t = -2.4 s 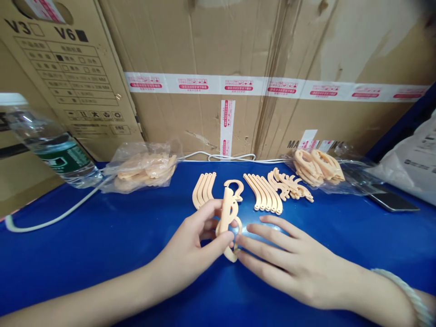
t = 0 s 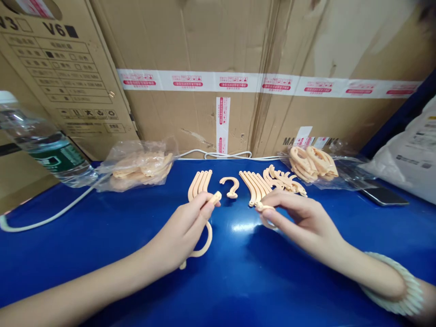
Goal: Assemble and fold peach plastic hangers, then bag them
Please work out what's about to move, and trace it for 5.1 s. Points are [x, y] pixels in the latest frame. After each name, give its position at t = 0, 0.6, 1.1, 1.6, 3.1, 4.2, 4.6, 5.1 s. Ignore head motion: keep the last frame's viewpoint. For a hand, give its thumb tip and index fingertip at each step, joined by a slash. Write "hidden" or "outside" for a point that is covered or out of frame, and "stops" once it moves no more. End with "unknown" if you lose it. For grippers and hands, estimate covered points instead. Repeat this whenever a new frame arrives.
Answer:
peach hanger arm: [204, 211] [213, 229] [215, 232] [223, 229] [185, 188] hidden hidden hidden
peach hanger hook: [208, 240] [238, 224] [234, 210] [253, 240] [256, 222] hidden hidden hidden
small peach hanger clip: [264, 209] [283, 183] hidden hidden hidden hidden hidden hidden
short row of peach hanger arms: [199, 184] [199, 184] [199, 184] [199, 184] [199, 184] [193, 182] [197, 169] [200, 165]
long row of peach hanger arms: [255, 186] [255, 186] [255, 186] [255, 186] [255, 186] [253, 180] [255, 168] [254, 166]
pile of small peach clips: [283, 181] [283, 181] [283, 181] [283, 181] [283, 181] [283, 181] [291, 175] [279, 168]
left hand: [217, 204]/[220, 213] [222, 207]/[218, 204] [224, 209]/[218, 204] [213, 212]/[210, 182] [181, 196]/[190, 204] [212, 235]/[217, 198] [212, 207]/[214, 181] [213, 205]/[214, 179]
right hand: [263, 210]/[260, 219] [291, 178]/[278, 183] [251, 256]/[235, 239] [253, 239]/[246, 237] [253, 229]/[252, 226] [246, 220]/[240, 186] [245, 197]/[240, 169] [272, 184]/[264, 169]

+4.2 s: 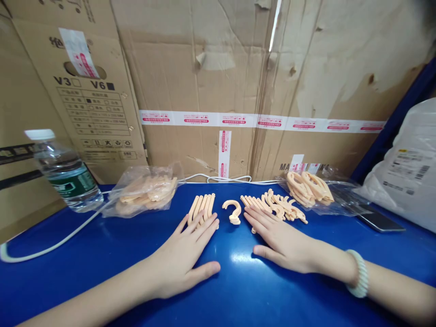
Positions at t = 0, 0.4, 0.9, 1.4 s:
short row of peach hanger arms: [202, 209] [203, 195] [205, 192] [204, 191]
long row of peach hanger arms: [256, 206] [257, 195] stops
pile of small peach clips: [285, 207] [290, 202] [279, 193] [284, 196]
left hand: [218, 265]/[222, 224] [217, 233]/[218, 206] [218, 231]/[218, 204] [218, 228]/[217, 202]
right hand: [251, 247]/[243, 211] [249, 223]/[243, 194] [274, 209]/[265, 194] [245, 225]/[232, 205]

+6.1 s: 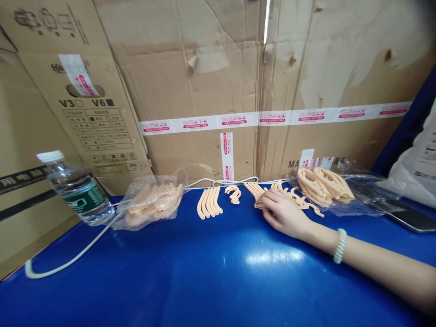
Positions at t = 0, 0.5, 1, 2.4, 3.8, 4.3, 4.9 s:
peach hanger arm: hidden hidden hidden [235, 217] [214, 257] [214, 243] [216, 232]
peach hanger hook: hidden hidden hidden [248, 211] [252, 220] [255, 223] [254, 224]

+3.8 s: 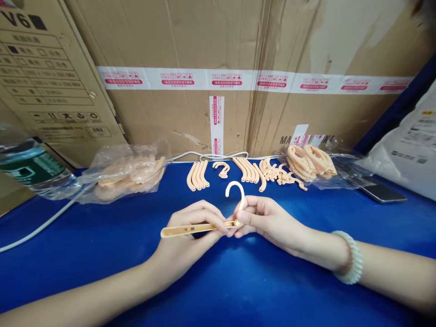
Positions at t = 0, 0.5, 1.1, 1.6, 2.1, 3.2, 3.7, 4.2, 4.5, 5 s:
peach hanger arm: [196, 229] [197, 216] [199, 204] [194, 201] [194, 201] [201, 210] [205, 210] [206, 212] [208, 207] [191, 187]
peach hanger hook: [239, 192] [242, 195] [241, 196] [234, 187] [232, 187] [221, 215] [223, 215] [225, 213] [228, 206] [226, 163]
peach hanger arm: hidden hidden hidden hidden hidden [248, 194] [247, 203] [247, 209] [249, 204] [252, 189]
left hand: [224, 226]/[230, 235] [229, 228]/[227, 231] [235, 230]/[225, 223] [234, 219]/[229, 214] [233, 220]/[228, 216] [233, 236]/[226, 230] [233, 241]/[228, 233] [225, 242]/[227, 235] [232, 238]/[227, 234] [186, 184]/[182, 179]
right hand: [235, 214]/[237, 218] [231, 217]/[237, 219] [230, 218]/[231, 221] [248, 182]/[239, 173] [246, 182]/[239, 185] [241, 220]/[236, 210] [235, 232]/[235, 226] [232, 244]/[232, 232] [231, 238]/[238, 227] [274, 190]/[276, 186]

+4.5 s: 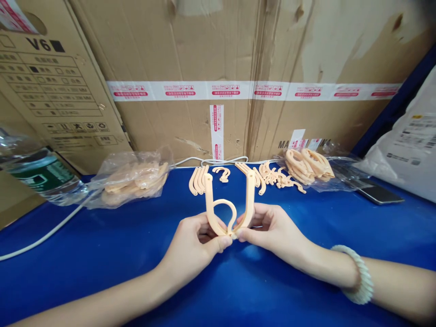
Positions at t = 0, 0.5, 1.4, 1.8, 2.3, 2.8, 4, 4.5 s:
peach hanger arm: [211, 211] [194, 189] [209, 205] [210, 203] [209, 203] [209, 203] [207, 206] [207, 206]
peach hanger hook: [230, 209] [227, 169] [233, 187] stops
peach hanger arm: [249, 207] [254, 188] [254, 202] stops
left hand: [234, 240]/[230, 237] [189, 188]/[186, 184] [191, 203]/[191, 207] [191, 202]/[191, 206] [189, 201]/[188, 206] [188, 201]/[186, 205] [189, 197]/[187, 203] [187, 192]/[189, 196]
right hand: [233, 239]/[239, 229] [273, 193]/[275, 189] [275, 201]/[273, 204] [276, 197]/[274, 201] [279, 199]/[274, 197] [276, 196]/[280, 200] [299, 218]/[300, 212] [299, 217]/[300, 213]

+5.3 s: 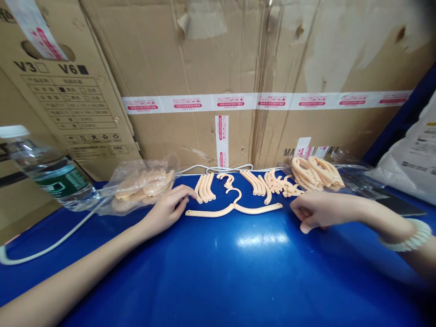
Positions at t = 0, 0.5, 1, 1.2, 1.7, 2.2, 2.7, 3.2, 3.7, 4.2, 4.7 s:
peach hanger arm: hidden hidden hidden hidden [185, 181] [214, 211] [198, 228] [200, 237] [204, 219] stops
peach hanger hook: hidden hidden hidden hidden [232, 170] [246, 187] [243, 203] [244, 208] [244, 213] [236, 210] [234, 206]
left hand: [188, 197]/[197, 199] [189, 200]/[201, 198] [188, 201]/[201, 200] [189, 201]/[200, 201] [185, 192]/[192, 197] [225, 229]/[212, 203] [223, 233]/[209, 241] [226, 239]/[215, 253] [226, 238]/[219, 230] [233, 246]/[223, 238] [230, 237]/[221, 228]
right hand: [307, 228]/[309, 223] [295, 221]/[302, 217] [241, 187]/[233, 183] [229, 188]/[221, 182] [235, 172]/[233, 170] [246, 205]/[251, 201] [238, 227]/[238, 229] [234, 232]/[239, 235] [230, 240]/[238, 242] [242, 211]/[238, 212] [254, 193]/[247, 196]

